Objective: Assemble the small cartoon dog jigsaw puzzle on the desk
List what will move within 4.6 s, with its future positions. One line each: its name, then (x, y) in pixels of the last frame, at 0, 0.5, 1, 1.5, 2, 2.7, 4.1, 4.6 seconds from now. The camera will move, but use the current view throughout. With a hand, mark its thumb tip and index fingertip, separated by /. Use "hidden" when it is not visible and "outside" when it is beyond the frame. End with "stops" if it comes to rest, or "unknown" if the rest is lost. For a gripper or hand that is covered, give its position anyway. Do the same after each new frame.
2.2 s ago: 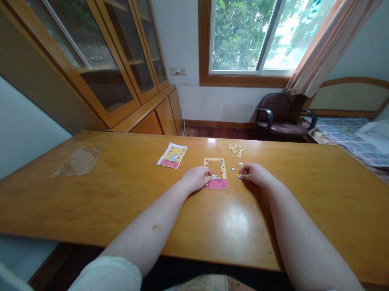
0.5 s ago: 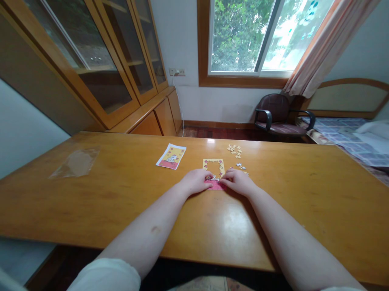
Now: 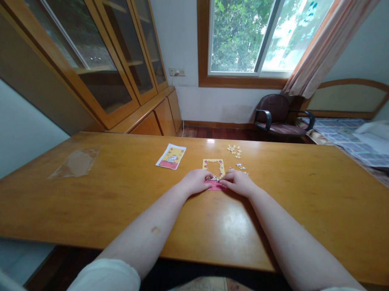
left hand: (212, 185)/(213, 179) (212, 185)/(213, 180) (212, 185)/(213, 180) (212, 185)/(213, 179) (213, 184)/(216, 178) (213, 185)/(216, 179) (213, 183)/(215, 176) (204, 175)/(204, 170)
right hand: (220, 182)/(221, 186) (220, 182)/(218, 183) (220, 182)/(218, 181) (220, 181)/(219, 180) (224, 179)/(220, 180) (226, 177)/(221, 177) (224, 176)/(222, 174) (224, 176)/(223, 173)

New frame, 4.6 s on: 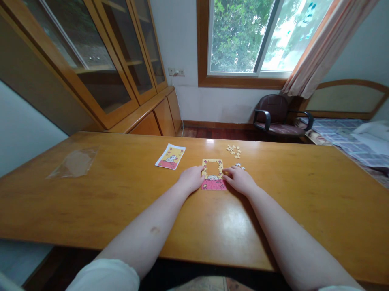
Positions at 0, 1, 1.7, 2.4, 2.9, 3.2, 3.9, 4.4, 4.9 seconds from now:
small white jigsaw piece: hidden hidden (245, 173) (245, 173) (245, 173) (245, 173) (242, 172) (237, 171) (224, 175)
left hand: (204, 175)/(204, 170) (205, 175)/(204, 169) (211, 188)/(216, 183) (212, 183)/(214, 181) (212, 182)/(214, 180) (212, 182)/(214, 180) (209, 177)/(211, 177) (210, 177)/(211, 176) (207, 174)/(208, 173)
right hand: (224, 176)/(223, 173) (230, 168)/(229, 166) (256, 155)/(245, 161) (251, 163)/(245, 160) (254, 158)/(247, 162) (248, 163)/(248, 167) (244, 176)/(242, 172) (240, 176)/(238, 172) (227, 177)/(224, 176)

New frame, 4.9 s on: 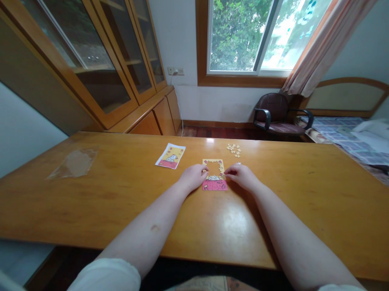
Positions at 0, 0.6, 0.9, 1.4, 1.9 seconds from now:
small white jigsaw piece: (224, 174) (221, 176) (220, 177) (218, 177) (217, 178)
right hand: (227, 176)/(225, 175) (224, 178)/(222, 178) (223, 179)/(223, 184) (222, 179)/(219, 181) (220, 182)/(215, 182)

